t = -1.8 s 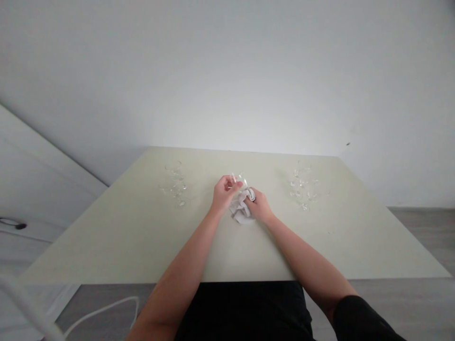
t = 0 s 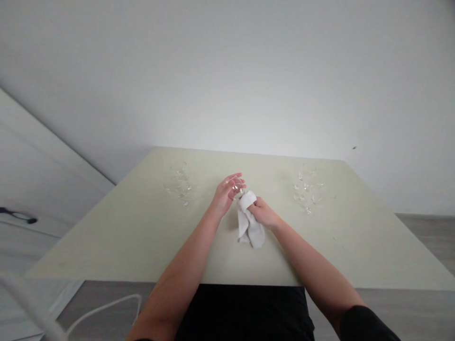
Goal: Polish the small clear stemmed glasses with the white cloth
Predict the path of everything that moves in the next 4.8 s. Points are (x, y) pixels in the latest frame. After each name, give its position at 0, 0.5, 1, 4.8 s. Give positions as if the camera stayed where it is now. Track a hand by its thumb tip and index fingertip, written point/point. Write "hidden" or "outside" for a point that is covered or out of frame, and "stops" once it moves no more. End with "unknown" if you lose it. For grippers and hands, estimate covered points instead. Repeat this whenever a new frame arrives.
white cloth: (249, 221) (249, 224) (248, 234) (247, 206)
small clear stemmed glass: (239, 189) (239, 192) (239, 193) (289, 180)
left hand: (233, 181)/(239, 175) (237, 186)/(244, 185) (235, 186)/(243, 184) (190, 185)/(168, 188)
right hand: (242, 206)/(245, 209) (240, 210)/(243, 213) (236, 213)/(237, 217) (255, 185)/(247, 191)

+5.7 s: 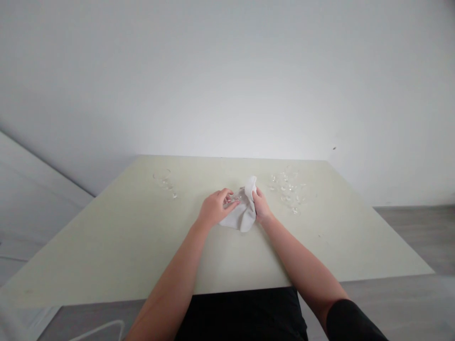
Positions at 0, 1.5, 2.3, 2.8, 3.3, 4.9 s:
white cloth: (243, 208) (241, 214) (241, 210) (243, 216) (245, 218) (246, 214)
left hand: (238, 203)/(232, 196) (223, 190)/(222, 204) (223, 191)/(223, 201) (234, 200)/(230, 207) (235, 206)/(231, 206) (224, 188)/(223, 202)
right hand: (245, 190)/(244, 189) (237, 202)/(238, 195) (237, 205)/(241, 194) (240, 198)/(240, 194) (241, 195)/(239, 199) (239, 196)/(240, 194)

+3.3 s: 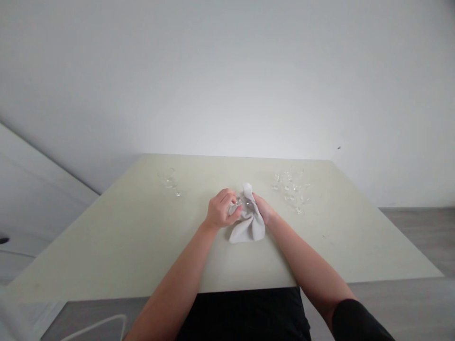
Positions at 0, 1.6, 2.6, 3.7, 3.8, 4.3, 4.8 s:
white cloth: (249, 218) (250, 213) (250, 222) stops
left hand: (240, 205)/(235, 205) (228, 188)/(227, 201) (232, 188)/(229, 201) (226, 184)/(225, 200) stops
right hand: (245, 194)/(242, 198) (243, 196)/(243, 194) (245, 207)/(242, 207) (239, 212)/(237, 209) (241, 201)/(237, 206) (238, 213)/(235, 208) (243, 195)/(237, 205)

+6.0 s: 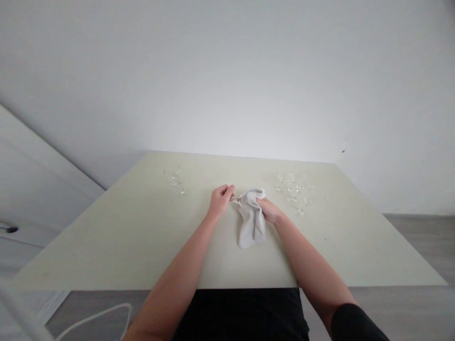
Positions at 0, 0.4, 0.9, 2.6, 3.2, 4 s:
white cloth: (252, 219) (253, 203) (245, 219) (245, 217) (245, 222) (252, 203)
small clear stemmed glass: (242, 200) (257, 186) (239, 195) (236, 195) (237, 197) (223, 184)
left hand: (234, 186)/(231, 197) (248, 195)/(244, 199) (238, 191)/(242, 187) (246, 194)/(239, 187) (246, 199)/(241, 193) (227, 185)/(220, 176)
right hand: (249, 197)/(243, 200) (249, 193)/(246, 190) (240, 209)/(240, 211) (235, 209)/(236, 210) (233, 213)/(234, 210) (247, 196)/(243, 193)

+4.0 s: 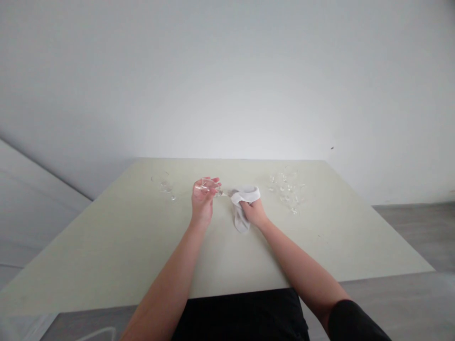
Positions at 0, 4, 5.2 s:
small clear stemmed glass: (211, 189) (275, 191) (275, 191)
small clear stemmed glass: (166, 186) (158, 185) (232, 198)
left hand: (215, 189)/(208, 180) (177, 182)/(140, 181) (225, 200)/(222, 206)
right hand: (238, 199)/(234, 196) (248, 188)/(235, 201) (238, 199)/(238, 196)

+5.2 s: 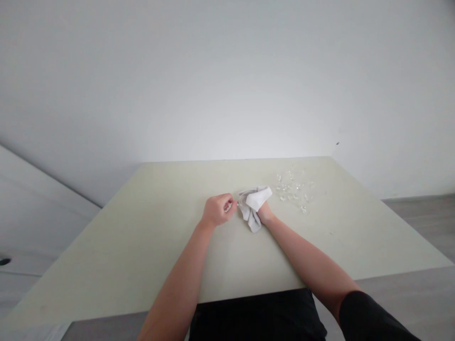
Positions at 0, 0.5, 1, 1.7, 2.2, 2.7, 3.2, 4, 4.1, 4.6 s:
white cloth: (254, 207) (255, 206) (251, 206) (249, 210) (252, 208) (252, 202) (248, 206) (246, 207) (248, 208) (239, 209)
small clear stemmed glass: (242, 199) (243, 200) (242, 200) (239, 202) (243, 201) (241, 198) (239, 203) (238, 202) (239, 201) (231, 203)
left hand: (235, 202)/(231, 207) (240, 208)/(237, 202) (235, 200)/(233, 205) (226, 190)/(231, 200) (237, 201)/(234, 205) (223, 189)/(229, 195) (225, 189)/(225, 203) (219, 187)/(224, 201) (218, 189)/(223, 199) (226, 189)/(223, 202)
right hand: (247, 199)/(247, 197) (250, 194)/(249, 193) (245, 202)/(245, 197) (239, 212)/(239, 202) (245, 199)/(245, 197) (243, 201)/(245, 193) (237, 215)/(240, 198) (235, 216)/(239, 199) (236, 214)/(239, 197) (237, 217)/(233, 213)

